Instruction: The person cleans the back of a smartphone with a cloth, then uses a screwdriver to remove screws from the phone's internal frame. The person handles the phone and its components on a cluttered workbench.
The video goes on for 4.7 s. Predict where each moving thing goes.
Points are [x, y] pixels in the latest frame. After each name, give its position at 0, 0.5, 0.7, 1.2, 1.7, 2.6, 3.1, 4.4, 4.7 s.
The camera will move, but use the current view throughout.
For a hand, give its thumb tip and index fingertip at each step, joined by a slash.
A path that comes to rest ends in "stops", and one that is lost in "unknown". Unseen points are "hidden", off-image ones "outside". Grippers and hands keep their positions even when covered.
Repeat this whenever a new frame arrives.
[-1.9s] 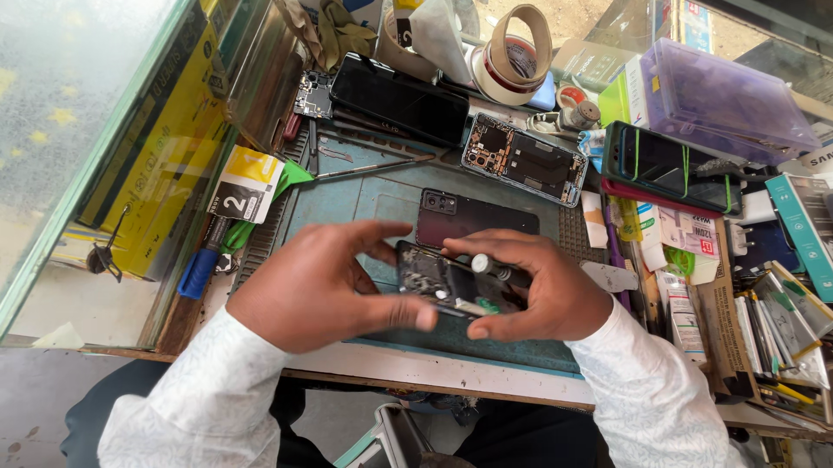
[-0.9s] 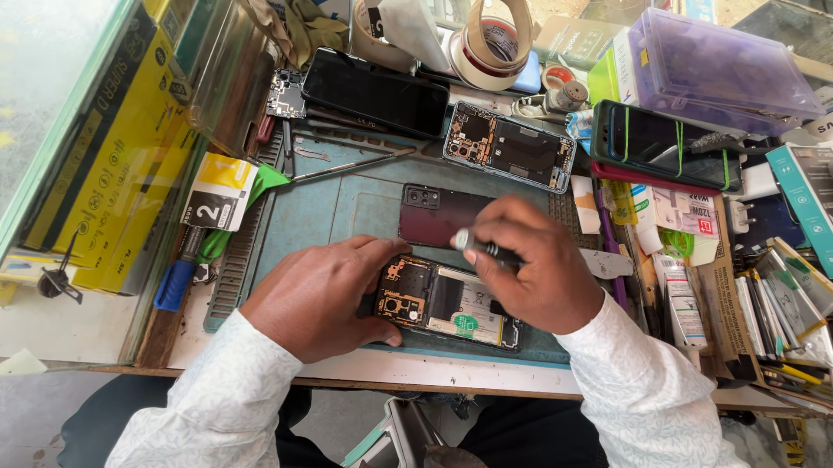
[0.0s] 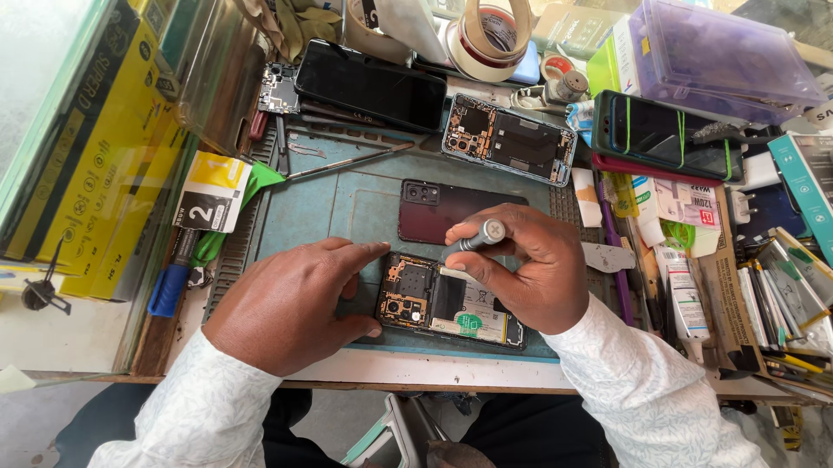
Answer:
gray precision screwdriver: [476, 241] [474, 240] [467, 243] stops
right hand: [454, 262]/[459, 237] [457, 261]/[462, 201] [458, 262]/[453, 206] [469, 254]/[456, 199] [476, 248]/[458, 201] [479, 251]/[458, 190] [481, 249]/[458, 193] [486, 245]/[453, 197] [477, 246]/[462, 195]

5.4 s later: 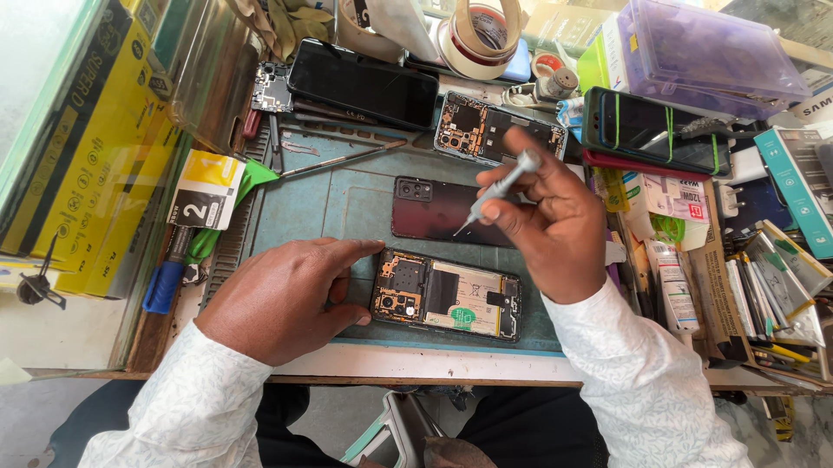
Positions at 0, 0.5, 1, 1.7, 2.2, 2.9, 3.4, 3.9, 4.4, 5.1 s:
gray precision screwdriver: [500, 189] [511, 182] [506, 188] [451, 228] [453, 235] [455, 227] [452, 223] [455, 231] [429, 238] [425, 244]
left hand: [364, 322]/[383, 239] [366, 323]/[382, 240] [368, 321]/[383, 241] [383, 329]/[393, 245] [384, 330]/[397, 245] [386, 327]/[396, 249] [384, 322]/[401, 243] outside outside outside
right hand: [490, 209]/[515, 138] [507, 179]/[514, 165] [490, 197]/[507, 173] [433, 251]/[445, 190] [434, 259]/[441, 201] [459, 243]/[442, 186] [473, 237]/[441, 175] [473, 239]/[455, 181] [418, 265]/[427, 180] [414, 275]/[415, 193]

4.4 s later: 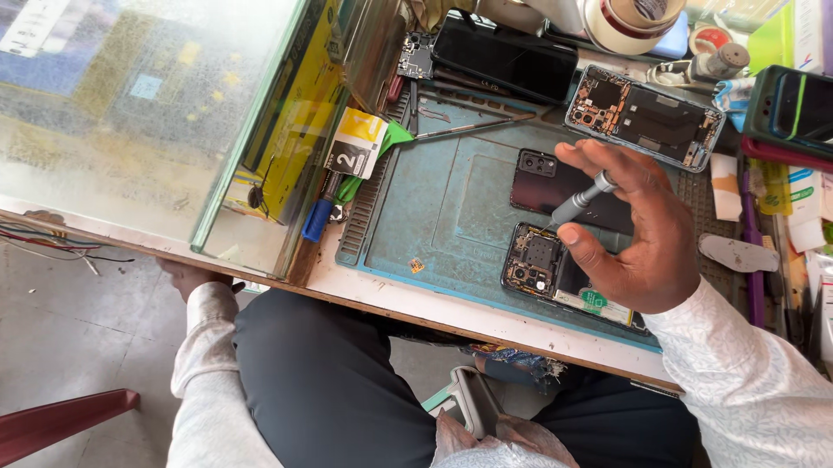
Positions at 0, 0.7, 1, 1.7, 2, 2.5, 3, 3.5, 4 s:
gray precision screwdriver: [579, 202] [575, 205] [573, 208] [575, 211] [577, 209] [578, 217] [593, 213] [594, 210] [601, 212]
dark blue smartphone: hidden [169, 303] [182, 296] [204, 274] [207, 272] hidden hidden hidden hidden
left hand: [193, 243]/[162, 251] [154, 283]/[167, 290] [187, 280]/[182, 290] [239, 261]/[187, 276] [240, 255]/[192, 273] [221, 221]/[210, 228] [220, 238]/[219, 237] [208, 272]/[222, 284] [376, 372]/[363, 356]
right hand: [560, 226]/[590, 144] [554, 235]/[579, 154] [555, 238]/[580, 158] [554, 239]/[577, 160] [557, 239]/[579, 161] [551, 241]/[578, 175] [604, 223]/[592, 168] [605, 219]/[597, 166] [607, 223]/[603, 169]

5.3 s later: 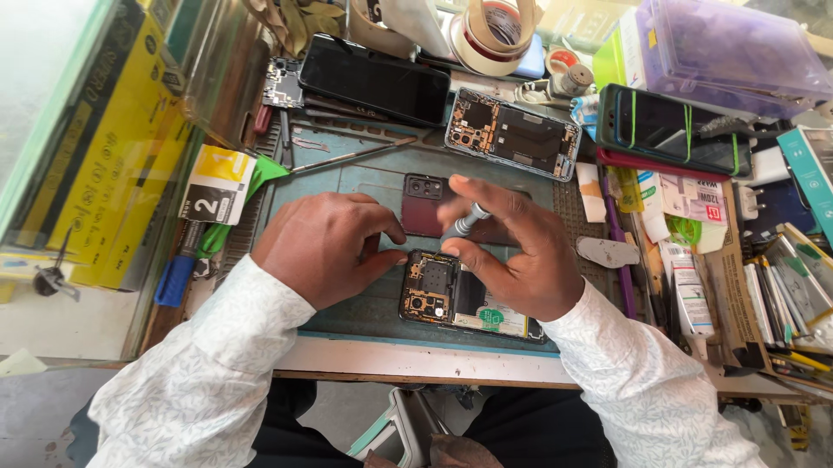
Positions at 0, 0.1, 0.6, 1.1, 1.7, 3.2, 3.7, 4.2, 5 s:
gray precision screwdriver: [463, 225] [460, 224] [521, 182] [527, 179] [461, 222] [449, 225] stops
right hand: [451, 247]/[457, 179] [452, 246]/[456, 169] [506, 192]/[516, 156] [520, 178]/[525, 168] [442, 246]/[454, 181] [464, 235]/[435, 179] [473, 231]/[440, 174] [466, 231]/[436, 172] [459, 233]/[443, 174]

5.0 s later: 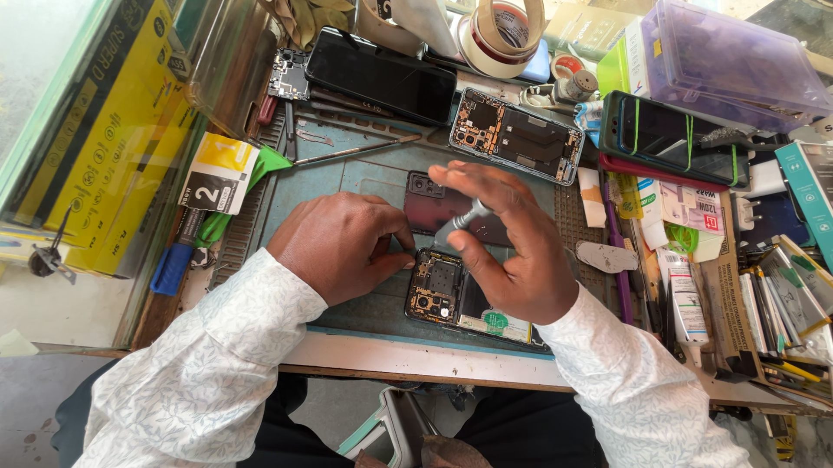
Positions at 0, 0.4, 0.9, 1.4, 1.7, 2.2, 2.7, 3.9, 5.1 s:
gray precision screwdriver: [459, 224] [463, 224] [462, 223] [505, 188] [527, 176] [531, 175] [499, 199] [467, 234] [459, 234]
right hand: [467, 236]/[455, 177] [474, 236]/[455, 180] [448, 247]/[454, 169] [487, 211]/[522, 127] [509, 184]/[524, 152] [514, 177]/[527, 162] [478, 226]/[500, 172] [445, 252]/[460, 207] [479, 237]/[451, 190]

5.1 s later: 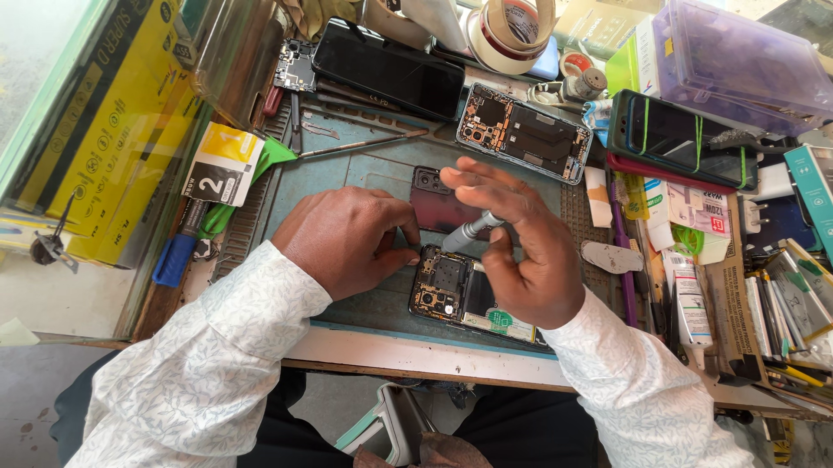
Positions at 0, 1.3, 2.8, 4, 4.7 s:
gray precision screwdriver: [470, 231] [466, 229] [496, 204] [519, 182] [542, 173]
right hand: [489, 235]/[463, 186] [481, 241]/[463, 189] [486, 232]/[529, 131] [505, 197]/[517, 158] [526, 177]/[540, 160]

